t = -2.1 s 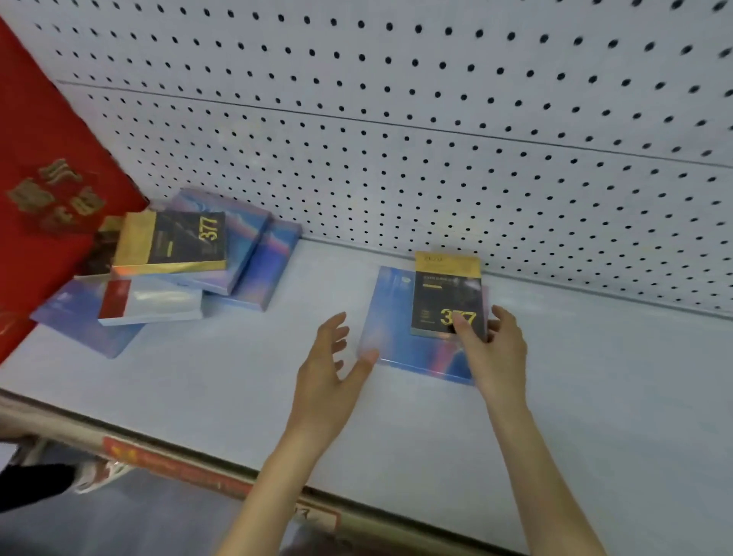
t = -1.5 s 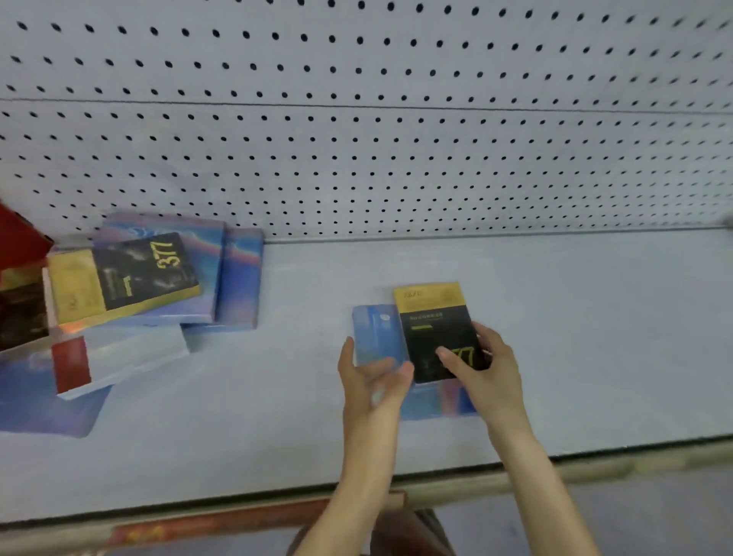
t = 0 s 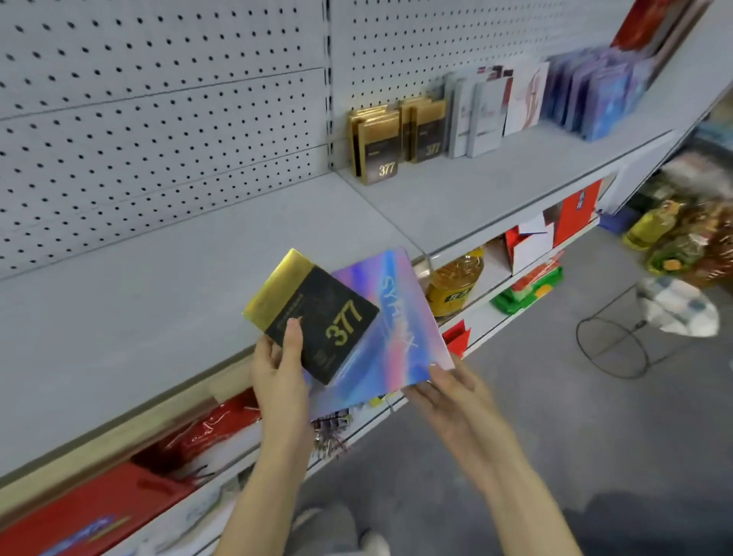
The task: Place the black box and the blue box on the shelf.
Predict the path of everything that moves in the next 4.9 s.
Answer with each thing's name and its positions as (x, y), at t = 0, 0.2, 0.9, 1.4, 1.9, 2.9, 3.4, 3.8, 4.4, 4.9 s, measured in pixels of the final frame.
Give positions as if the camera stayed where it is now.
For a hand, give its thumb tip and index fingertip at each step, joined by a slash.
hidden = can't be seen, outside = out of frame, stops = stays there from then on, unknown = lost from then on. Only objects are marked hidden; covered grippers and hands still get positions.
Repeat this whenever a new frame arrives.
black and gold 377 box: (312, 315) (367, 276) (396, 155) (380, 156) (387, 153) stops
blue holographic SYRINX box: (378, 332) (443, 286) (494, 168) (495, 162) (552, 156) (654, 115) (632, 94) (634, 96) (646, 94) hidden
left hand: (297, 322)/(301, 319) (352, 275)/(346, 278) (396, 155)/(385, 150) (382, 160)/(359, 165) (524, 166)/(504, 178) (626, 128)/(618, 129) (611, 116)/(592, 110) (608, 115)/(591, 114) (644, 164)/(633, 164) (627, 235)/(623, 233)
right hand: (414, 375)/(410, 348) (448, 306)/(434, 296) (509, 163)/(495, 180) (508, 167)/(499, 170) (551, 163)/(542, 169) (653, 137)/(651, 135) (624, 119)/(623, 113) (621, 119)/(622, 116) (654, 144)/(640, 132) (618, 206)/(607, 198)

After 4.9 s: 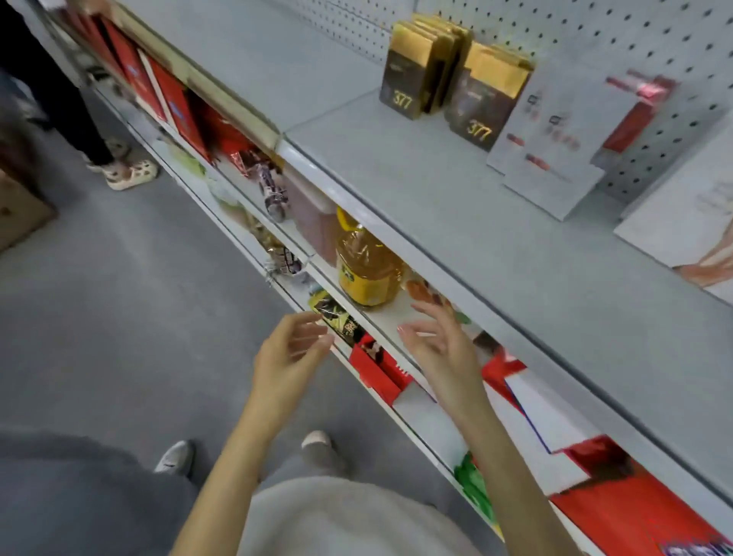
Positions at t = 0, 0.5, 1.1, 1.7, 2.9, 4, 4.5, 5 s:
blue holographic SYRINX box: hidden hidden outside outside outside outside outside (158, 40)
left hand: (335, 335)/(328, 318) (189, 215)/(180, 194) (162, 63)/(158, 48) outside outside outside outside outside
right hand: (399, 326)/(407, 301) (238, 183)/(243, 165) (200, 42)/(199, 25) outside outside outside outside outside

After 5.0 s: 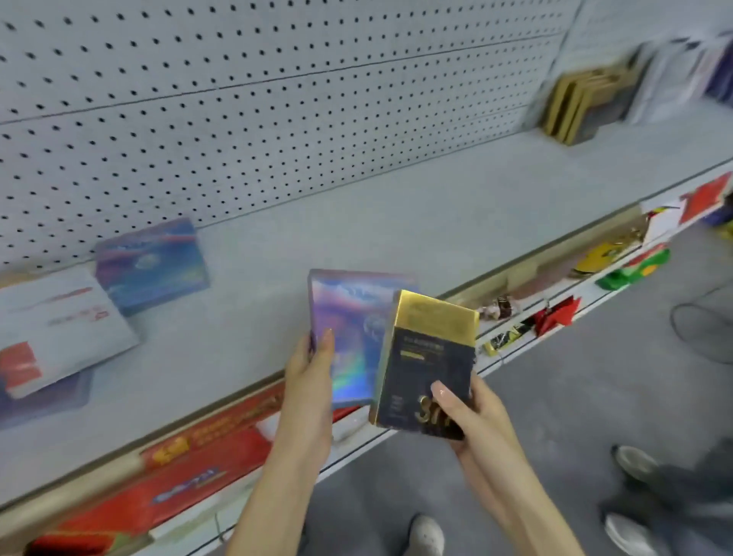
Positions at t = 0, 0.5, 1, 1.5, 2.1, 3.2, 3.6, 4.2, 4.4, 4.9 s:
black and gold 377 box: (426, 365) outside outside (692, 149) (617, 108) stops
blue holographic SYRINX box: (357, 335) (589, 310) (605, 233) (581, 190) (588, 187) (682, 132) outside outside outside outside
left hand: (334, 329)/(345, 320) (647, 305)/(655, 291) (647, 204)/(638, 198) (616, 158)/(608, 161) (608, 167)/(608, 170) (692, 122)/(687, 120) outside outside outside outside
right hand: (430, 385)/(426, 360) outside outside (700, 159)/(694, 157) (626, 121)/(627, 105) (726, 128)/(717, 124) outside outside outside outside

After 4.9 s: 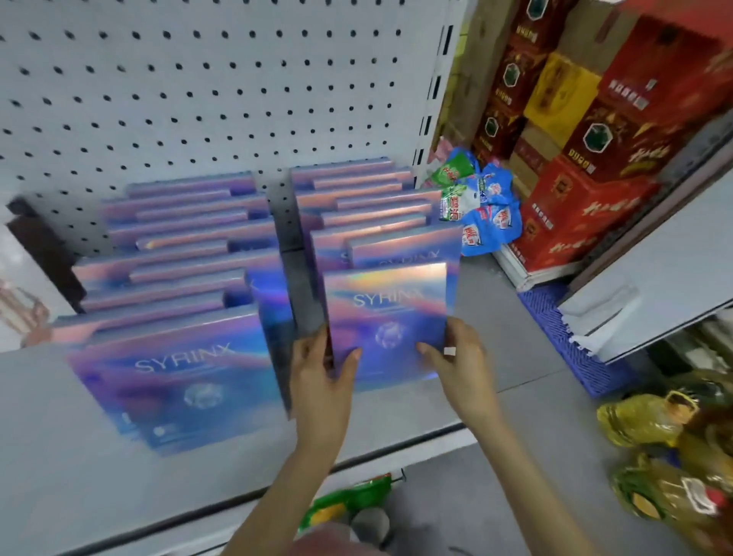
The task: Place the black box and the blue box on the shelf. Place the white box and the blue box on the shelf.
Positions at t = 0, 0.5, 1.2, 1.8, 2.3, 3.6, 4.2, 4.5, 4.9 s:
blue holographic SYRINX box: (386, 326) (390, 307) stops
left hand: (358, 349)/(336, 331) (359, 334)/(321, 309) outside/(241, 543) unknown
right hand: (420, 348)/(428, 323) (413, 327)/(437, 315) (297, 496)/(286, 453) outside outside unknown

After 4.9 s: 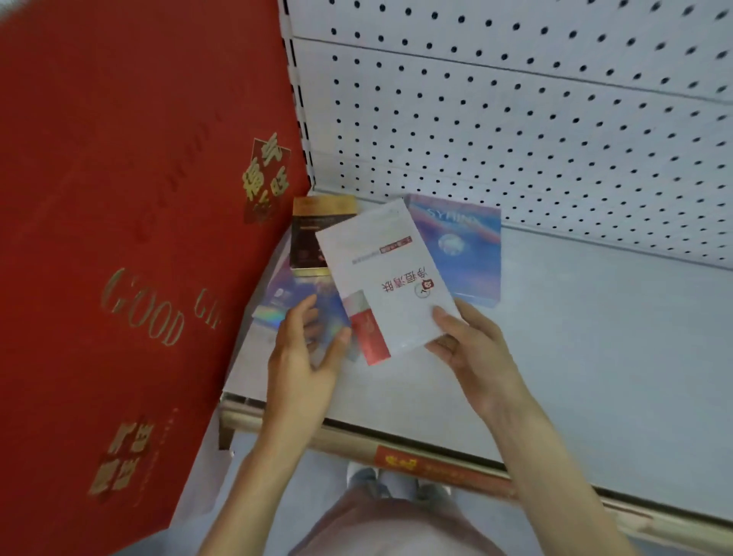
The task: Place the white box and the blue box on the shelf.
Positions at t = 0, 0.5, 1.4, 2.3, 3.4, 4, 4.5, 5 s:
white box with red corner: (387, 281) (390, 322) (315, 341) (531, 360) outside outside outside outside
blue holographic SYRINX box: (458, 249) (458, 249) (493, 361) (713, 458) hidden hidden outside outside
left hand: (346, 332)/(322, 297) (338, 340)/(326, 310) (287, 361)/(274, 345) (497, 385)/(493, 352) outside outside outside outside
right hand: (435, 312)/(422, 299) (446, 266)/(427, 281) (478, 380)/(501, 339) outside unknown

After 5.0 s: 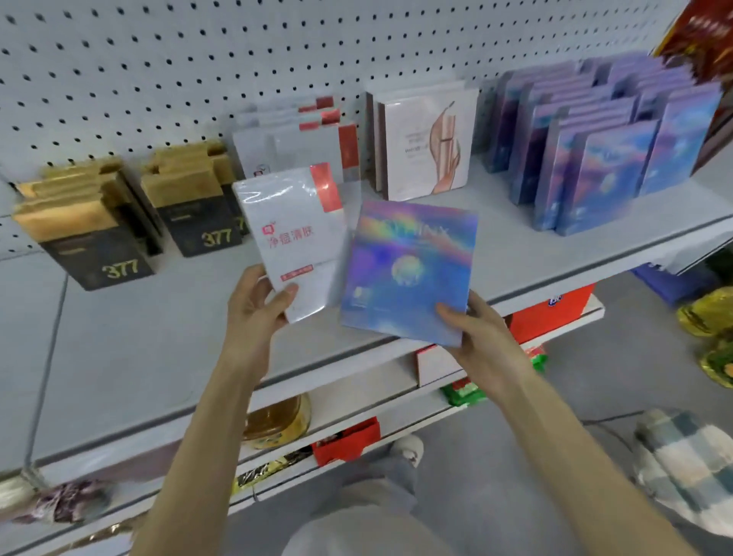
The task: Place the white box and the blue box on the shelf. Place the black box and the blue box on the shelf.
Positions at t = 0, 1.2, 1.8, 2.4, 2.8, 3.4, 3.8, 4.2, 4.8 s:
white box with red corner: (294, 238) (297, 197) (297, 197) (297, 197) (297, 197) (297, 197) (297, 197) (297, 197) hidden
blue holographic SYRINX box: (410, 271) (494, 171) (732, 170) outside (727, 129) outside hidden hidden hidden
left hand: (294, 283)/(283, 267) (459, 213)/(443, 219) (667, 211)/(651, 217) (678, 181)/(665, 185) (670, 172)/(655, 186) (693, 242)/(657, 233) (547, 446)/(515, 436) outside outside
right hand: (437, 306)/(429, 282) (502, 229)/(496, 208) (694, 214)/(700, 198) (704, 173)/(721, 148) (689, 167)/(699, 150) (691, 228)/(695, 195) (559, 389)/(542, 354) (409, 529)/(362, 483) outside

